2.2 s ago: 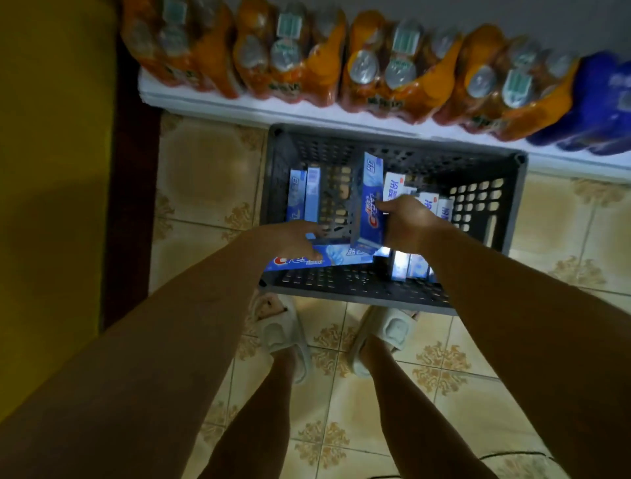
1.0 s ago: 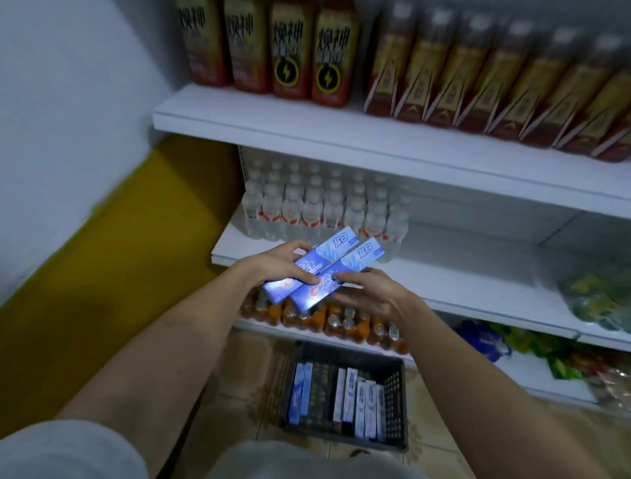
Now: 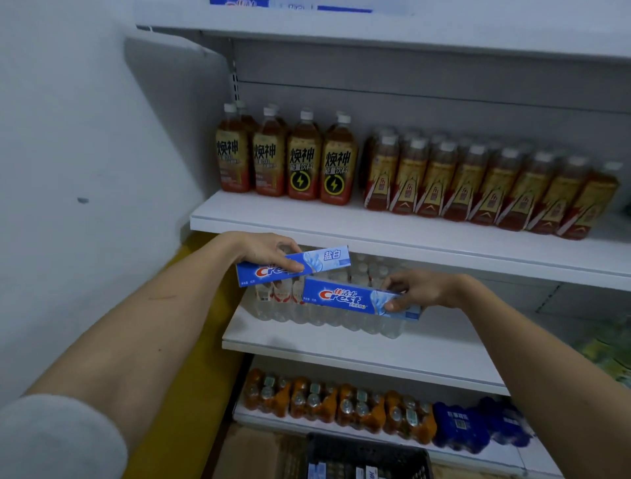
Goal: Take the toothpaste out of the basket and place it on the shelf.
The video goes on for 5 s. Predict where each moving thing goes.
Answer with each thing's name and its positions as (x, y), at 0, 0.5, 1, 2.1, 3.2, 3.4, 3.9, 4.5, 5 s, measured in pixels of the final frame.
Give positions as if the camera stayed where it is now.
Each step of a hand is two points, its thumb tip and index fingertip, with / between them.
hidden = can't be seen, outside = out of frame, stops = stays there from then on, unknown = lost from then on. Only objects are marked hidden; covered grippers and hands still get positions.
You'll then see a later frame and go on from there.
blue Crest toothpaste box: (294, 267) (295, 135) (281, 8) (256, 14) (253, 14) (253, 14) (253, 14) (253, 14) hidden
blue Crest toothpaste box: (361, 298) (405, 164) (441, 3) (370, 25) (358, 31) (358, 31) (358, 31) (358, 31) hidden
left hand: (307, 268)/(302, 257) (311, 138)/(307, 129) (295, 5)/outside (253, 16)/(261, 5) outside outside outside (349, 184)/(344, 184) (347, 333)/(340, 329)
right hand: (382, 303)/(382, 295) (436, 178)/(431, 170) (488, 2)/outside (390, 11)/(383, 3) outside outside outside (394, 181)/(375, 188) (370, 332)/(359, 335)

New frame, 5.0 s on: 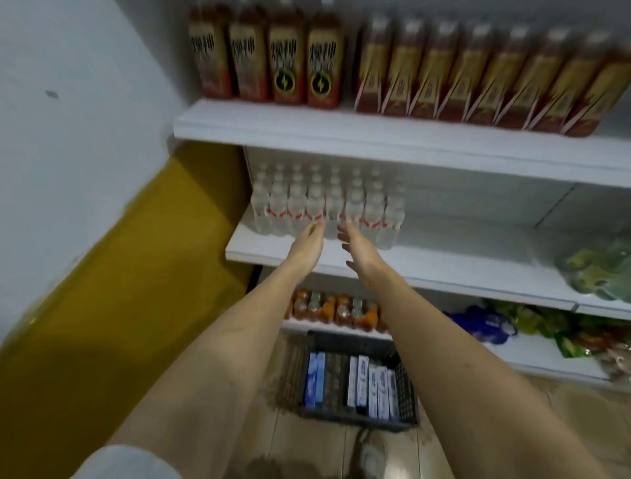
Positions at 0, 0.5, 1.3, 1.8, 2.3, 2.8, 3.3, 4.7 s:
blue Crest toothpaste box: (311, 379) (311, 379) (311, 379) (313, 374) (320, 376) (324, 379) (327, 373) (285, 236)
blue Crest toothpaste box: (320, 377) (320, 377) (320, 377) (321, 380) (335, 388) (341, 393) (347, 391) (357, 226)
left hand: (324, 225)/(321, 225) (336, 299)/(340, 305) (325, 386)/(311, 385) (324, 393)/(306, 385) (327, 392)/(313, 383) (332, 398)/(319, 389) (332, 391)/(320, 382) (287, 256)/(273, 246)
right hand: (345, 223)/(339, 230) (355, 296)/(349, 305) (326, 373)/(326, 366) (322, 367)/(319, 350) (337, 368)/(338, 364) (348, 382)/(341, 378) (345, 390)/(346, 385) (356, 241)/(366, 230)

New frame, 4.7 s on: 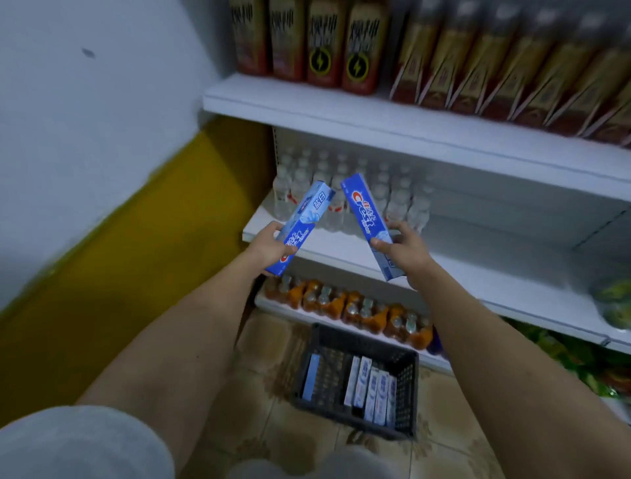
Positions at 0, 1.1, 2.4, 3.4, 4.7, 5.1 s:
blue Crest toothpaste box: (300, 227) outside outside outside hidden hidden
blue Crest toothpaste box: (373, 226) outside outside outside hidden hidden
left hand: (298, 248)/(286, 236) outside outside outside (308, 267)/(308, 267) (328, 312)/(328, 313)
right hand: (369, 240)/(382, 231) outside outside outside (361, 280)/(357, 283) (379, 316)/(376, 321)

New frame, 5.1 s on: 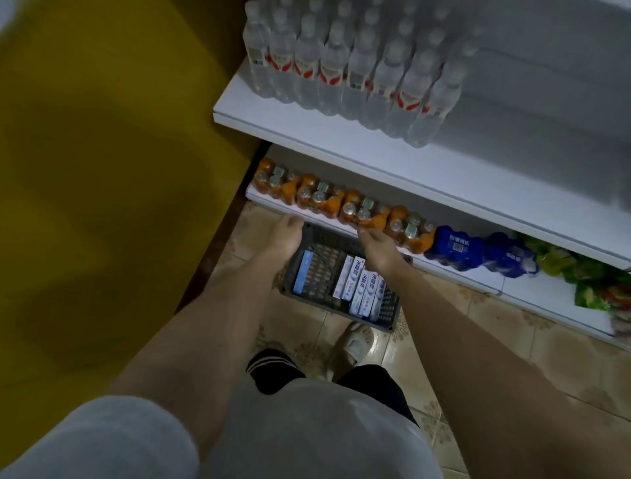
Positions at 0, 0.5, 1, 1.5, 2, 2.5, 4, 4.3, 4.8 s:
blue Crest toothpaste box: (303, 272) (303, 272) (303, 272) (308, 273) (323, 276) (326, 273) (341, 139) (332, 46) hidden
white toothpaste box with red logo: (353, 278) (353, 278) (353, 278) (354, 278) (351, 276) (347, 283) (450, 157) (531, 64) hidden
left hand: (301, 220)/(303, 220) (315, 269)/(310, 266) (308, 286)/(297, 282) (311, 284)/(304, 278) (319, 276)/(318, 281) (327, 276)/(322, 279) (338, 160)/(339, 153) (366, 60)/(338, 72) unknown
right hand: (363, 230)/(360, 233) (354, 276)/(350, 276) (350, 275)/(359, 271) (350, 270)/(360, 268) (346, 268)/(355, 267) (348, 267)/(342, 273) (449, 141)/(439, 108) (508, 20)/(504, 19) unknown

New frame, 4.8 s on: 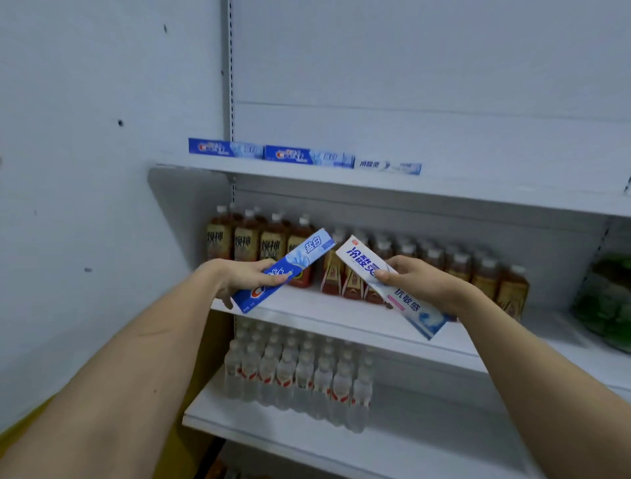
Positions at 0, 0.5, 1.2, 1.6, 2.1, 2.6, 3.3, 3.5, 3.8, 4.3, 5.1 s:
blue Crest toothpaste box: (284, 271) (281, 172) (221, 150) (223, 152) (215, 152) stops
white toothpaste box with red logo: (391, 287) (434, 180) (383, 146) (384, 152) (428, 159) (467, 162) (455, 173) (461, 175) stops
small white toothpaste box: (388, 167) (388, 167) (388, 167) (388, 167) (388, 167) (388, 167) (388, 167) (388, 167) (388, 167) (388, 167) (451, 184)
left hand: (291, 273)/(283, 268) (284, 177)/(273, 161) (215, 151)/(217, 141) (231, 144)/(237, 129) (361, 132)/(361, 121) (390, 151)/(389, 152) (379, 153)/(379, 155) (379, 156)/(379, 156) (377, 157)/(374, 151) (412, 160)/(413, 156) (442, 171)/(441, 167)
right hand: (376, 269)/(378, 271) (417, 170)/(414, 164) (374, 142)/(374, 138) (374, 147)/(374, 142) (416, 153)/(420, 148) (459, 162)/(460, 158) (450, 171)/(453, 163) (446, 154)/(446, 153) (482, 144)/(476, 150) (478, 154)/(474, 155) (490, 180)/(487, 175)

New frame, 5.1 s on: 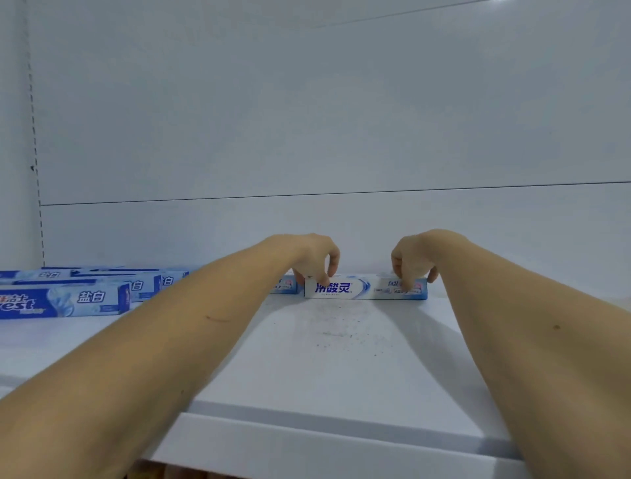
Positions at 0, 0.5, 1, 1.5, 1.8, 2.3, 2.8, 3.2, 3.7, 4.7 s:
small white toothpaste box: (366, 287) (251, 284) (251, 284) hidden hidden hidden hidden hidden hidden hidden
left hand: (326, 284)/(326, 275) (280, 261)/(282, 255) outside outside outside unknown
right hand: (410, 291)/(405, 280) (348, 243)/(340, 247) outside outside outside unknown

